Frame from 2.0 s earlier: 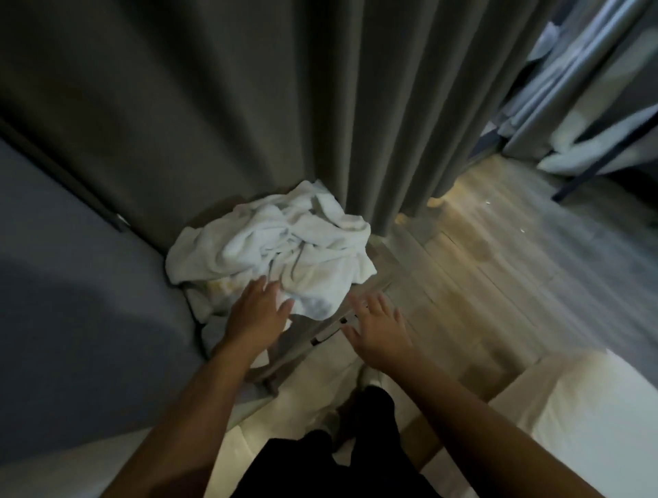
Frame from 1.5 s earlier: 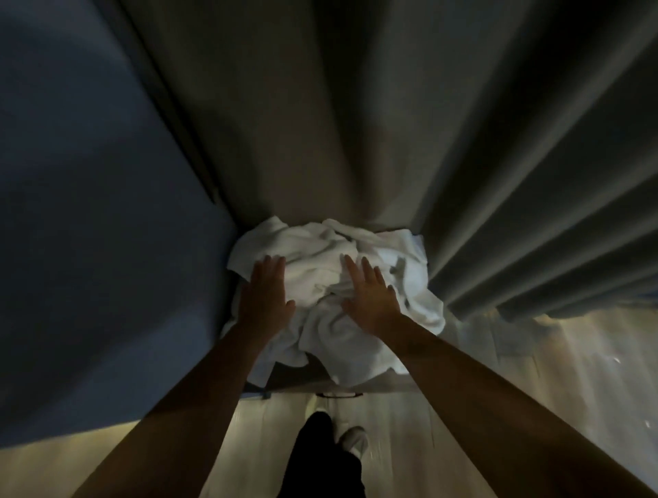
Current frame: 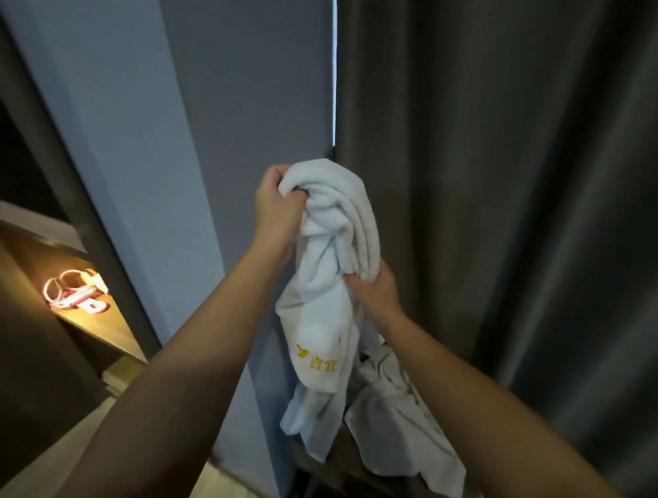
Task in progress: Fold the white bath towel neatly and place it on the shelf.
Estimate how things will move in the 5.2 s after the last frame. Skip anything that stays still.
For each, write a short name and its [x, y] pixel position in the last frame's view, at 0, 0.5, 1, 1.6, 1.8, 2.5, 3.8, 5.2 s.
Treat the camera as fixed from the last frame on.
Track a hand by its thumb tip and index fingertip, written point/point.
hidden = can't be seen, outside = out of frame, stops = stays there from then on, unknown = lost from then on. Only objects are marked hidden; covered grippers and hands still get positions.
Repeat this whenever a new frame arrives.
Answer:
white bath towel with gold embroidery: [325, 298] [307, 298] [190, 380] [56, 400] [40, 399] [23, 333] outside [34, 342]
left hand: [299, 187]/[302, 178] [222, 213]/[224, 202] [119, 300]/[132, 292] outside/[10, 301] outside outside outside [38, 317]/[46, 299]
right hand: [344, 265]/[352, 253] [328, 241]/[334, 221] [208, 351]/[209, 331] [83, 357]/[86, 345] [65, 354]/[72, 347] [25, 310]/[30, 313] outside [39, 332]/[50, 329]

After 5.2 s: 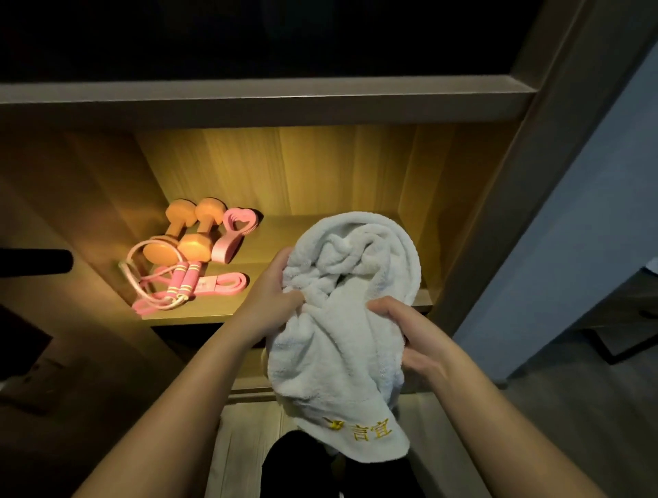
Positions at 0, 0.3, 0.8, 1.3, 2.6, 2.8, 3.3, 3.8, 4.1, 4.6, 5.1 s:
white bath towel with gold embroidery: [344, 331] [340, 435] outside outside outside outside outside outside outside outside [326, 416]
left hand: [303, 294]/[315, 251] [289, 389]/[326, 327] outside/[368, 469] [274, 466]/[281, 445] [260, 463]/[257, 465] [246, 441]/[250, 443] [153, 394]/[132, 362] outside [260, 445]/[259, 453] [351, 420]/[360, 420] [205, 155]/[216, 152]
right hand: [362, 306]/[346, 300] [373, 440]/[345, 394] [426, 491]/[445, 427] [374, 466]/[407, 491] [354, 496]/[365, 489] outside [384, 469]/[378, 470] outside [399, 467]/[415, 475] [376, 450]/[372, 433] [416, 309]/[439, 312]

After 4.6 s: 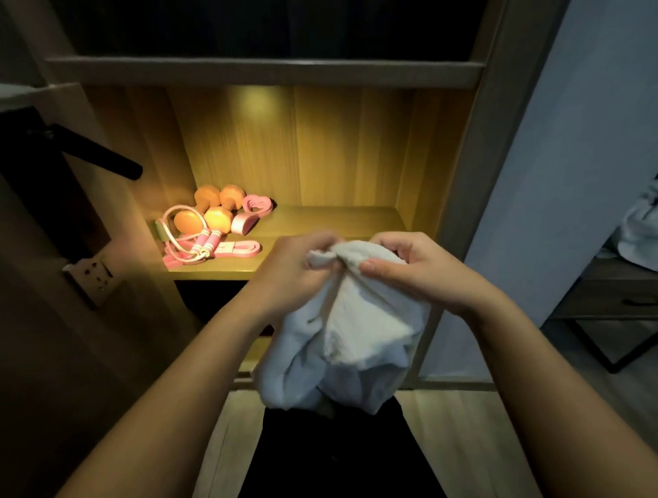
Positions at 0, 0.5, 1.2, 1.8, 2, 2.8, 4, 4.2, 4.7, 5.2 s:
white bath towel with gold embroidery: [341, 334] [324, 256] outside [332, 357] [337, 379] [331, 424] [320, 446] [322, 442] [323, 427] [317, 424]
left hand: [341, 262]/[348, 261] [262, 51]/[268, 51] unknown
right hand: [358, 262]/[356, 269] [389, 182]/[407, 193] unknown

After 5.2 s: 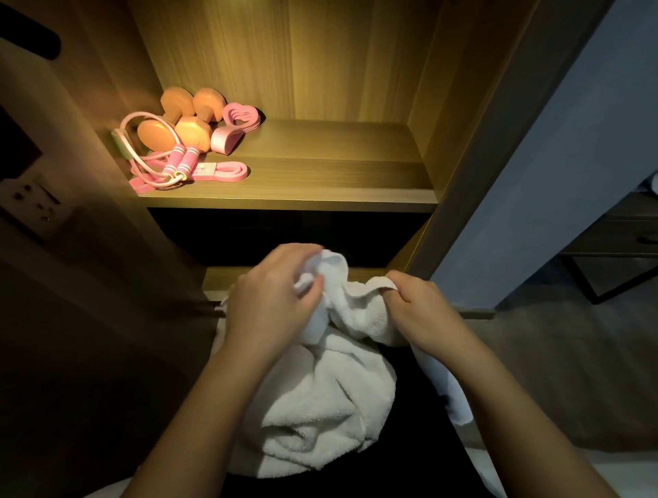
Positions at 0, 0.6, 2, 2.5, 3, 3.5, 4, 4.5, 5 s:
white bath towel with gold embroidery: [324, 375] [322, 380] [318, 366] [310, 368] [310, 365] [314, 363] [334, 342] [332, 358] [332, 363]
left hand: [319, 275]/[319, 243] [338, 277]/[336, 296] [306, 286]/[290, 276] [301, 300]/[305, 303] [304, 313]/[313, 317] [301, 308]/[309, 310] [306, 276]/[315, 280] [327, 272]/[338, 278] [334, 295]/[346, 291]
right hand: [384, 283]/[382, 300] [387, 290]/[372, 294] [377, 318]/[337, 286] [351, 343]/[321, 326] [329, 334]/[337, 354] [355, 306]/[352, 314] [434, 262]/[426, 267] [352, 275]/[344, 285] [352, 285]/[354, 299]

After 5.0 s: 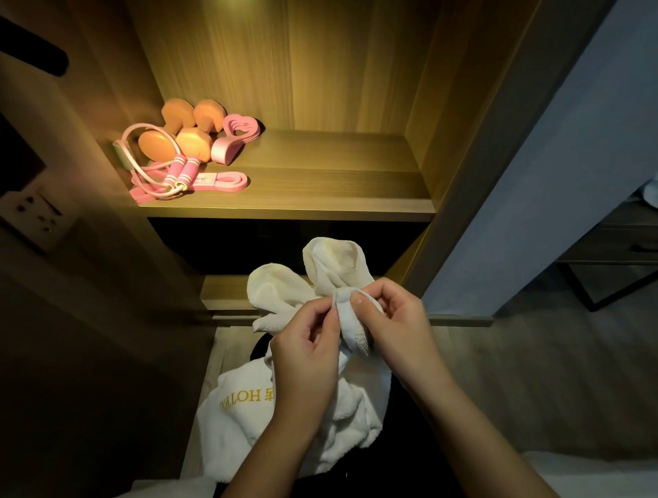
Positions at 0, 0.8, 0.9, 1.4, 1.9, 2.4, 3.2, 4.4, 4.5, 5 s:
white bath towel with gold embroidery: [334, 375] [331, 370] [338, 369] [344, 368] [349, 372] [351, 368] [383, 134] outside outside outside
left hand: [335, 307]/[347, 303] [337, 309]/[348, 303] [340, 309]/[352, 300] [346, 302]/[352, 299] [351, 306]/[356, 300] [361, 300]/[371, 294] outside unknown
right hand: [353, 296]/[355, 310] [357, 299]/[346, 286] [361, 303]/[351, 291] [364, 292]/[364, 288] [364, 303]/[371, 313] [368, 301]/[373, 295] outside unknown

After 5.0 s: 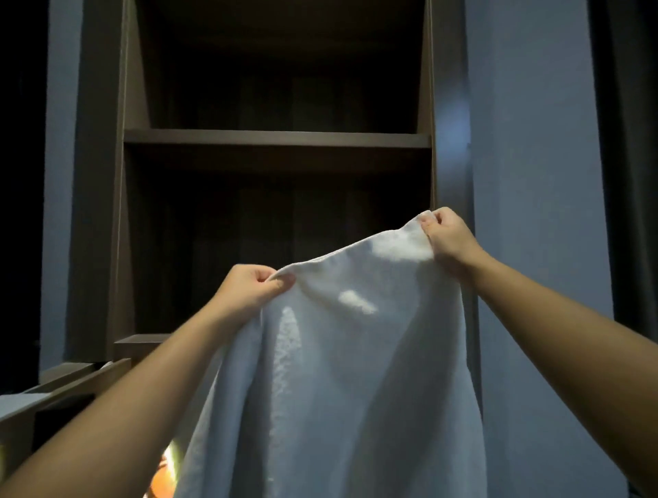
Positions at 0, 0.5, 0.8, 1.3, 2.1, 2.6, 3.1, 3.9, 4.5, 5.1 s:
white bath towel with gold embroidery: [350, 370] [359, 494] outside outside outside outside outside outside outside outside
left hand: [303, 274]/[283, 295] [319, 395]/[311, 414] outside outside outside outside outside outside outside outside
right hand: [423, 210]/[422, 227] [434, 334]/[432, 347] outside outside outside outside outside outside outside outside

